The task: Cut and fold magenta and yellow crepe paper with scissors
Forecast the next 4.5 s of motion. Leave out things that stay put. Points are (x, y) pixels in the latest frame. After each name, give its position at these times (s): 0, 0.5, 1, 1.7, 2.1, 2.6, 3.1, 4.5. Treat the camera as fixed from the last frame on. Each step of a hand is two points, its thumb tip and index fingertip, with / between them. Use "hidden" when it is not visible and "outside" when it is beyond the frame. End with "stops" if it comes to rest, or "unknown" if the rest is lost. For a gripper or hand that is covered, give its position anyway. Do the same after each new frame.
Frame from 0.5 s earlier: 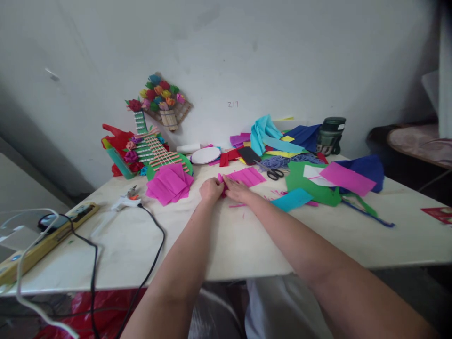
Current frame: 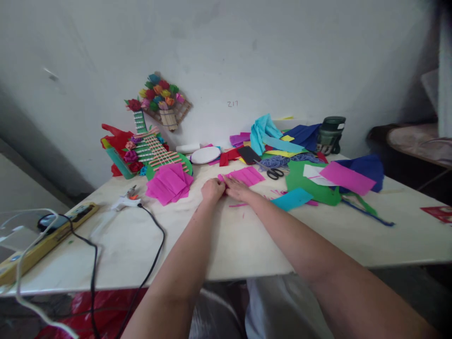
folded magenta crepe paper strip: (242, 177) (242, 178) (242, 177) (242, 177) (235, 181) (239, 187) (242, 192) (230, 178)
left hand: (222, 183)/(222, 186) (226, 187)/(223, 186) (223, 182)/(218, 184) (222, 185)/(220, 185) (223, 181)/(218, 181) (233, 184)/(231, 182) (234, 186)/(229, 185) (219, 176)/(216, 181)
right hand: (226, 189)/(222, 175) (227, 184)/(227, 176) (229, 188)/(221, 182) (228, 187)/(223, 179) (231, 175)/(231, 165) (234, 171)/(233, 167) (232, 176)/(236, 177) (267, 172)/(268, 170)

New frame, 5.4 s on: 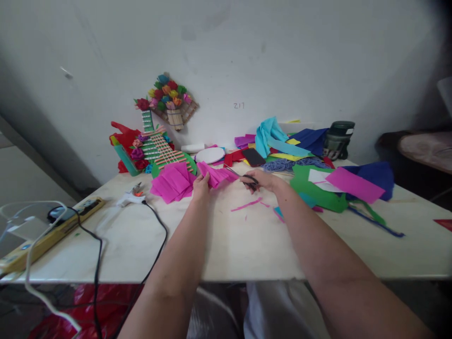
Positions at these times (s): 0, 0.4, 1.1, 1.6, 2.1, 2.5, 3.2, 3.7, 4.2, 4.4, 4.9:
black-handled scissors: (245, 181) (247, 184) (242, 184) (232, 184) stops
right hand: (240, 178)/(245, 185) (243, 184)/(244, 190) (238, 183)/(238, 190) (228, 184)/(228, 190) stops

